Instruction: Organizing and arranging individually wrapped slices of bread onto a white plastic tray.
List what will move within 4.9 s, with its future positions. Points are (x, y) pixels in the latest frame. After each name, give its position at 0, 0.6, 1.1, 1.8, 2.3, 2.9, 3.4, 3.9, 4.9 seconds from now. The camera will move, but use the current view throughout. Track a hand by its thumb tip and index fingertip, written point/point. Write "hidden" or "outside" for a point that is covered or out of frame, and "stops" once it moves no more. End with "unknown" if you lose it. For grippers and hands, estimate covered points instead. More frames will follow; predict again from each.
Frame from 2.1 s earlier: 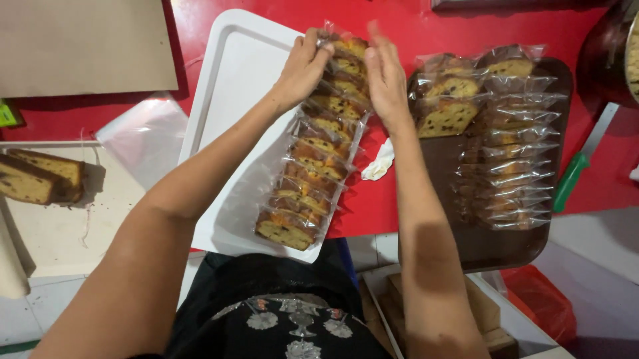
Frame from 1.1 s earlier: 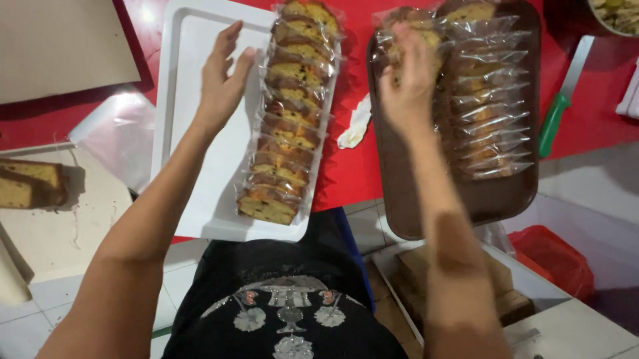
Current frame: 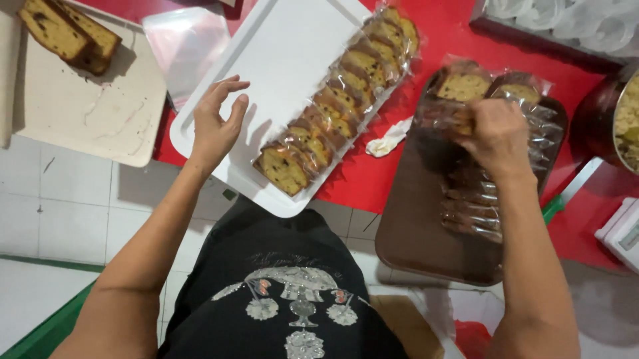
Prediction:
bunch of wrapped bread slices: (454, 118) (319, 4) (325, 9) (325, 9) stops
bunch of wrapped bread slices: (473, 214) (473, 214) (473, 214) (473, 214) (473, 214) (476, 223) (466, 228) (425, 182) (298, 21)
left hand: (243, 95)/(249, 87) (290, 14)/outside (303, 1)/outside (299, 5)/outside (397, 65)/(429, 47) (452, 234)/(461, 203) (449, 241)/(460, 207) (411, 208)/(424, 157) (291, 20)/outside
right hand: (454, 125)/(473, 111) (309, 22)/outside (306, 8)/outside (316, 11)/outside (533, 228)/(550, 190) (469, 249)/(508, 218) (461, 245)/(492, 224) (419, 214)/(452, 168) (287, 40)/outside

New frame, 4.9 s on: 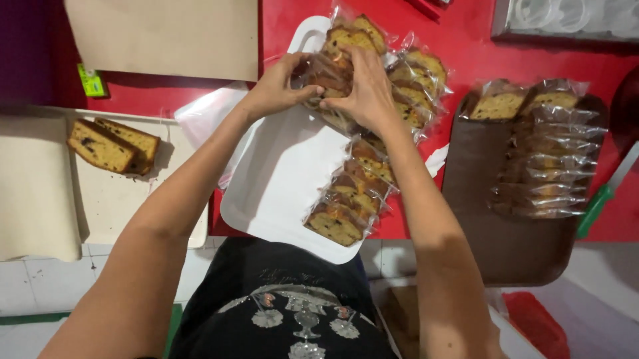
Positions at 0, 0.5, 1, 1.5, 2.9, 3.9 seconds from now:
bunch of wrapped bread slices: (354, 40) (354, 40) (347, 41) (351, 55) stops
bunch of wrapped bread slices: (539, 196) (539, 196) (539, 196) (539, 196) (539, 196) (526, 203)
left hand: (323, 90)/(317, 58) (319, 63)/(313, 31) (328, 51)/(328, 26) (315, 50)/(314, 33) (306, 75)/(306, 59) (504, 220)/(510, 184)
right hand: (319, 105)/(343, 51) (314, 112)/(353, 43) (354, 46)/(352, 31) (384, 63)/(403, 31) (347, 115)/(355, 93) (529, 230)/(570, 194)

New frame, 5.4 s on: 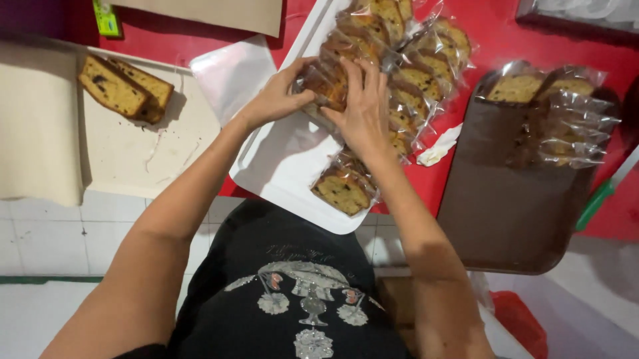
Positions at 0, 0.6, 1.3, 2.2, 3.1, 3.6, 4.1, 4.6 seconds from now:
bunch of wrapped bread slices: (564, 145) (564, 145) (564, 145) (564, 145) (547, 153) (545, 156) (552, 168) (379, 157)
left hand: (312, 95)/(318, 59) (321, 80)/(303, 65) (321, 80)/(312, 72) (314, 97)/(298, 75) (514, 162)/(556, 133) (528, 171)/(545, 131) (535, 186)/(553, 151) (371, 186)/(369, 131)
right hand: (322, 108)/(345, 59) (332, 111)/(366, 75) (338, 121)/(351, 98) (347, 127)/(356, 98) (536, 171)/(586, 132) (538, 172)/(586, 144) (548, 192)/(584, 157) (363, 190)/(395, 130)

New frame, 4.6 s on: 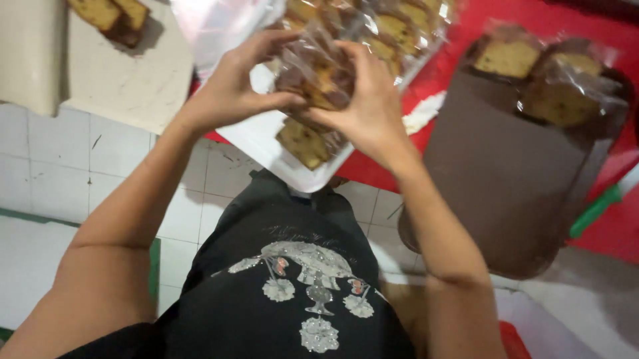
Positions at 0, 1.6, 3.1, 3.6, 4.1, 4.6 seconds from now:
bunch of wrapped bread slices: (316, 75) (264, 71) stops
bunch of wrapped bread slices: (563, 98) (563, 98) hidden (489, 126) (239, 99) (243, 106)
left hand: (302, 103)/(300, 35) (246, 60)/(250, 39) (494, 148)/(507, 141) (385, 159)/(398, 150) (189, 88)/(199, 80) (214, 85)/(218, 91)
right hand: (298, 111)/(335, 46) (269, 93)/(275, 64) unknown

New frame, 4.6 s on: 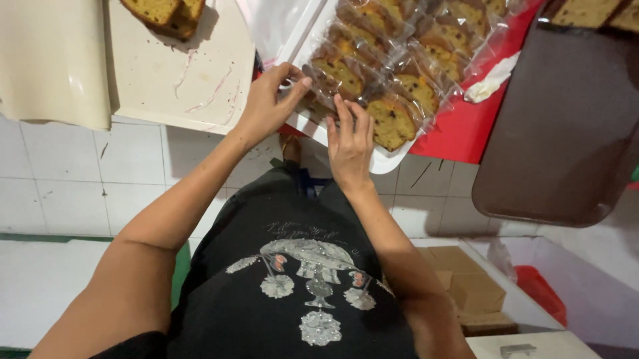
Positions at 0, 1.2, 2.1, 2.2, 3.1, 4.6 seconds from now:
bunch of wrapped bread slices: (321, 98) (330, 87) stops
bunch of wrapped bread slices: (627, 16) hidden (630, 8) (627, 7) (557, 110) (386, 134)
left hand: (308, 79)/(302, 85) (371, 126)/(404, 97) (373, 141)/(402, 108) (379, 138)/(402, 115) (350, 155)/(362, 142) (383, 152)/(412, 127)
right hand: (331, 118)/(339, 98) (385, 139)/(402, 115) (617, 35)/outside (615, 32)/outside (530, 119)/(576, 106) (481, 111)/(502, 83)

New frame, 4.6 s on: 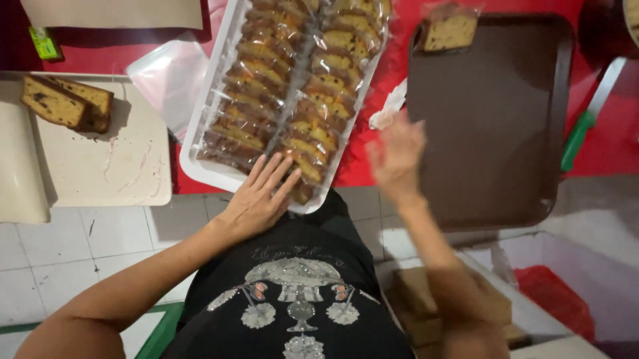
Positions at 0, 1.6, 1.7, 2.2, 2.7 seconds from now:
wrapped bread slice: (449, 31) outside outside outside outside
left hand: (293, 196)/(303, 171) outside outside outside unknown
right hand: (370, 143)/(378, 117) outside outside outside outside

